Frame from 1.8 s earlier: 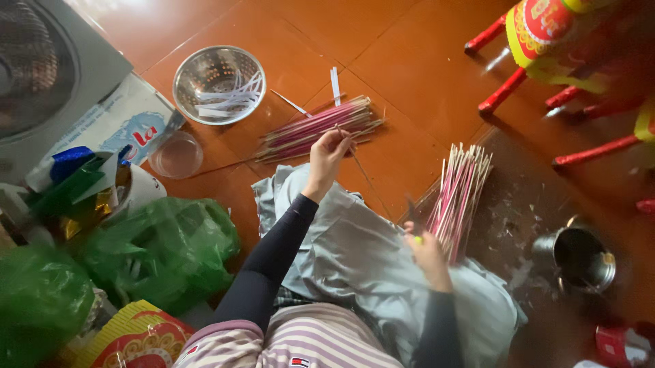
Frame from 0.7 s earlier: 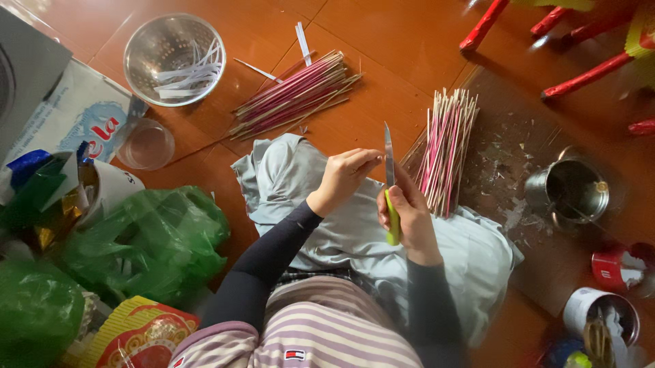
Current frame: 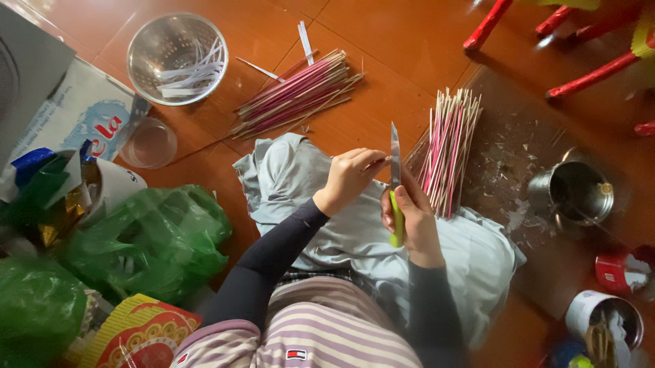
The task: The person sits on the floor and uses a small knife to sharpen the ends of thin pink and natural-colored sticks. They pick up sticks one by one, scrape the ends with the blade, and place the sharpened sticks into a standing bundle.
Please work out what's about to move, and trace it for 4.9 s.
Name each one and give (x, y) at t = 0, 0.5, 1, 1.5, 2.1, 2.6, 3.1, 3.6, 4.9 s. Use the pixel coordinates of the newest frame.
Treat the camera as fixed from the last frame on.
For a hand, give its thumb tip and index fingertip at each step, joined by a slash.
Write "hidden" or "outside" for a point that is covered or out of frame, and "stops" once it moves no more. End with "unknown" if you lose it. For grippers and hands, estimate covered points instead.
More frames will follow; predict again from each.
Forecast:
right hand: (402, 190)/(396, 162) (395, 188)/(390, 161) (395, 187)/(390, 159) (396, 188)/(391, 164) (403, 181)/(392, 161) (401, 179)/(393, 161) (402, 169)/(393, 162) (395, 174)/(381, 158) (395, 173)/(388, 149)

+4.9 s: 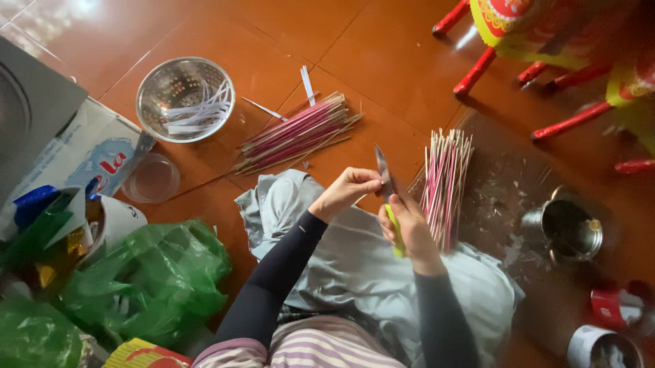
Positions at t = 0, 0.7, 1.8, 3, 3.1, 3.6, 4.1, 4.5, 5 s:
small knife with yellow-green handle: (389, 200) (387, 206) (382, 224) (442, 226) (467, 222) (464, 216) (410, 213) (399, 237) (409, 247)
thin natural bamboo stick: (383, 184) (382, 183) (393, 179) (445, 175) (481, 181) (478, 202) stops
thin natural bamboo stick: hidden hidden hidden hidden hidden hidden (375, 131) (359, 178) (374, 203)
left hand: (379, 184)/(384, 188) (377, 184)/(381, 192) (392, 185)/(393, 179) (363, 153)/(359, 143) (354, 143)/(351, 139) (337, 140)/(337, 142) (380, 157)/(383, 155) (344, 138)/(350, 126) (375, 197)/(381, 190)
right hand: (393, 198)/(386, 175) (390, 198)/(380, 180) (381, 201)/(378, 190) (435, 234)/(432, 229) (453, 234)/(457, 232) (459, 219)/(466, 218) (408, 224)/(404, 217) (388, 246)/(387, 247) (424, 247)/(413, 219)

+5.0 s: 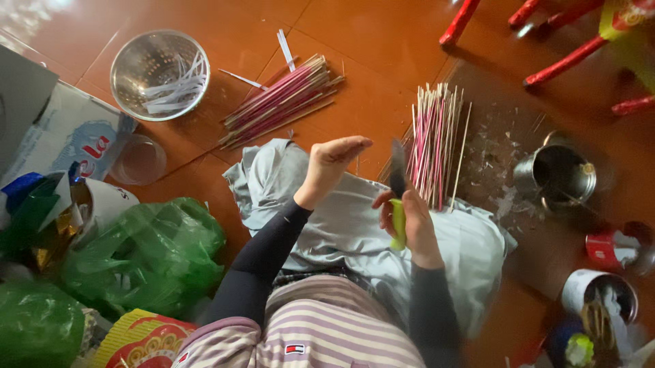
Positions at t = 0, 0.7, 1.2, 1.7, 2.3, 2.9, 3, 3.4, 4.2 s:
small knife with yellow-green handle: (397, 195) (388, 189) (391, 189) (399, 178) (447, 180) (423, 171) (423, 171) (400, 182) (399, 188)
thin natural bamboo stick: (359, 155) (372, 160) (375, 161) (349, 144) (448, 136) hidden hidden hidden hidden
thin natural bamboo stick: hidden hidden hidden hidden hidden (305, 123) (311, 111) (364, 144) (385, 161)
left hand: (360, 149)/(365, 141) (376, 167)/(380, 158) (380, 167)/(384, 158) (312, 104)/(323, 96) (324, 113)/(324, 106) (324, 112)/(327, 102) (328, 104)/(335, 91) (366, 140)/(363, 134) (382, 168)/(379, 164)
right hand: (411, 192)/(399, 169) (398, 187)/(386, 162) (400, 187)/(390, 164) (396, 188)/(396, 188) (441, 184)/(444, 188) (416, 181)/(422, 182) (415, 181)/(420, 178) (411, 177)/(404, 156) (408, 180)/(395, 157)

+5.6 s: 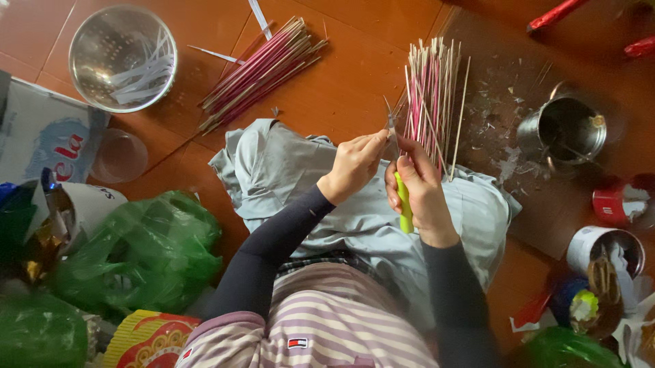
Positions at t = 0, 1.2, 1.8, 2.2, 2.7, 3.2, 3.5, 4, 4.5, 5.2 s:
small knife with yellow-green handle: (398, 168) (392, 158) (393, 158) (390, 162) (420, 164) (393, 194) (378, 198) (387, 201) (380, 204) (386, 207)
thin natural bamboo stick: (390, 131) (384, 136) (380, 139) (380, 142) (402, 143) (350, 177) (339, 186) (350, 188) (349, 190) (372, 192)
left hand: (385, 146)/(387, 133) (381, 140)/(391, 143) (382, 140)/(387, 150) (379, 140)/(386, 148) (397, 145)/(404, 148) (376, 182)/(379, 179) (368, 183)/(369, 180) (368, 188)/(370, 193) (369, 192)/(363, 197) (363, 197)/(364, 197)
right hand: (404, 156)/(391, 140) (398, 152)/(391, 129) (398, 152)/(385, 134) (395, 155)/(378, 141) (424, 166)/(402, 162) (410, 185)/(393, 178) (392, 193)/(374, 185) (397, 190)/(374, 180) (393, 194)/(367, 180) (392, 198)/(363, 186)

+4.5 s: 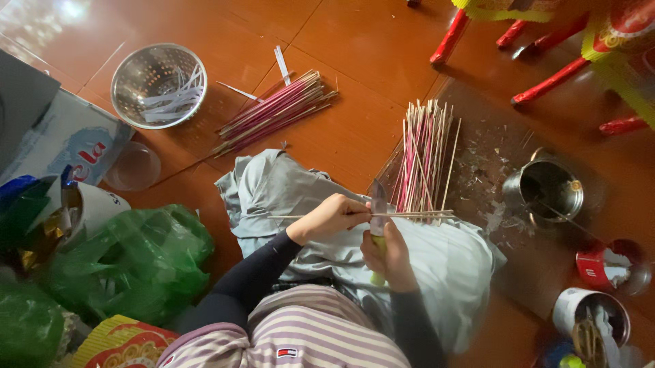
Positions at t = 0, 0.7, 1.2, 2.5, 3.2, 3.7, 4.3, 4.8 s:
small knife with yellow-green handle: (378, 231) (382, 234) (373, 230) (383, 232) (372, 228) (384, 231) (382, 231) (389, 221)
thin natural bamboo stick: (350, 215) (371, 218) (376, 217) (435, 211) (452, 202) (460, 200) (462, 180) (407, 183)
left hand: (369, 218)/(362, 222) (362, 221)/(363, 223) (360, 220)/(365, 219) (360, 218)/(360, 217) (366, 216)/(363, 216) (366, 221)/(368, 226) (372, 224)/(376, 227) (362, 212)/(362, 220)
right hand: (390, 223)/(368, 208) (389, 226)/(363, 212) (390, 224)/(370, 221) (396, 221)/(376, 205) (388, 220)/(368, 209) (395, 218)/(372, 206) (390, 216)/(371, 202) (381, 215)/(377, 204)

